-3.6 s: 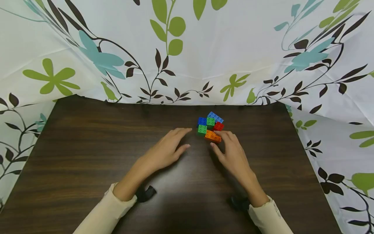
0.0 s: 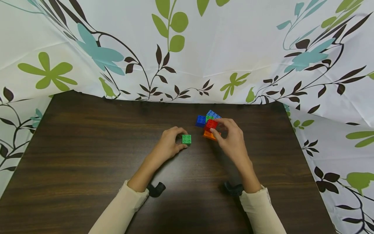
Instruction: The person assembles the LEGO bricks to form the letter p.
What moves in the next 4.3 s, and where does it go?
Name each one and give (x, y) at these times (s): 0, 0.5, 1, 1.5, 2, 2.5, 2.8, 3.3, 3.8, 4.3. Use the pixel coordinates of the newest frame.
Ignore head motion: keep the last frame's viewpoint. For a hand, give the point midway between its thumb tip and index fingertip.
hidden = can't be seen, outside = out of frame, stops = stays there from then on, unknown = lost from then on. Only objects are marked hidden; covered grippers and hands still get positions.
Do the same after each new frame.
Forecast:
red square LEGO brick: (212, 125) (202, 125) (194, 129) (190, 135) stops
right hand: (212, 126) (203, 126) (193, 130) (189, 137) (188, 137) (186, 138) (186, 138) (187, 137) (197, 136) (208, 135)

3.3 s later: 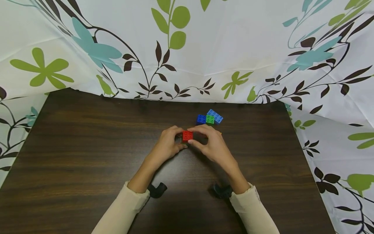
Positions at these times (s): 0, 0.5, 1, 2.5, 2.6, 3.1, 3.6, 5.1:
orange long LEGO brick: (212, 135) (212, 135) (213, 134) (213, 134) (213, 134) (215, 131) (215, 130) (196, 134)
right hand: (187, 137) (197, 136) (208, 134) (215, 136) (215, 136) (218, 134) (217, 132) (199, 136)

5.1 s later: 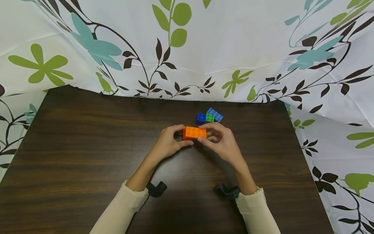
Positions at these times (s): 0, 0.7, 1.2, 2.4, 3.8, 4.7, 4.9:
right hand: (199, 135) (197, 135) (197, 135) (196, 136) (208, 122) (210, 119) (210, 119)

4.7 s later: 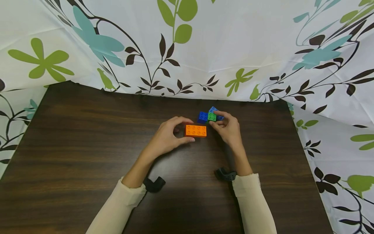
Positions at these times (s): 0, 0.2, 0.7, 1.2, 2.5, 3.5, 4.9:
green square LEGO brick: (212, 117) (211, 117) (212, 119) (214, 117) (196, 125) stops
right hand: (212, 118) (212, 118) (213, 119) (215, 117) (197, 125) (192, 128) (208, 116)

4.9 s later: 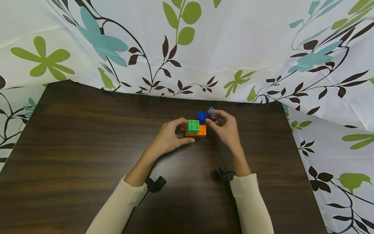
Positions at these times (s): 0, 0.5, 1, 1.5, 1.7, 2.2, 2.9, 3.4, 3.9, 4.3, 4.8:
dark blue square LEGO brick: (202, 117) (202, 117) (201, 117) (204, 116) (205, 116) (209, 118) (214, 121) (211, 127) stops
right hand: (207, 116) (204, 116) (201, 118) (204, 117) (206, 116) (210, 118) (215, 122) (212, 127) (210, 129) stops

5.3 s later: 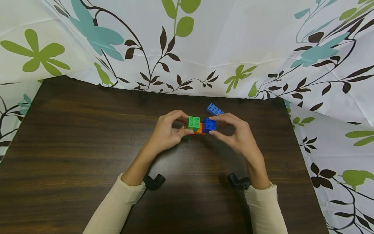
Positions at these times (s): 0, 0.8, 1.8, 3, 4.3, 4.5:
right hand: (210, 127) (222, 116) (222, 112) (218, 113) stops

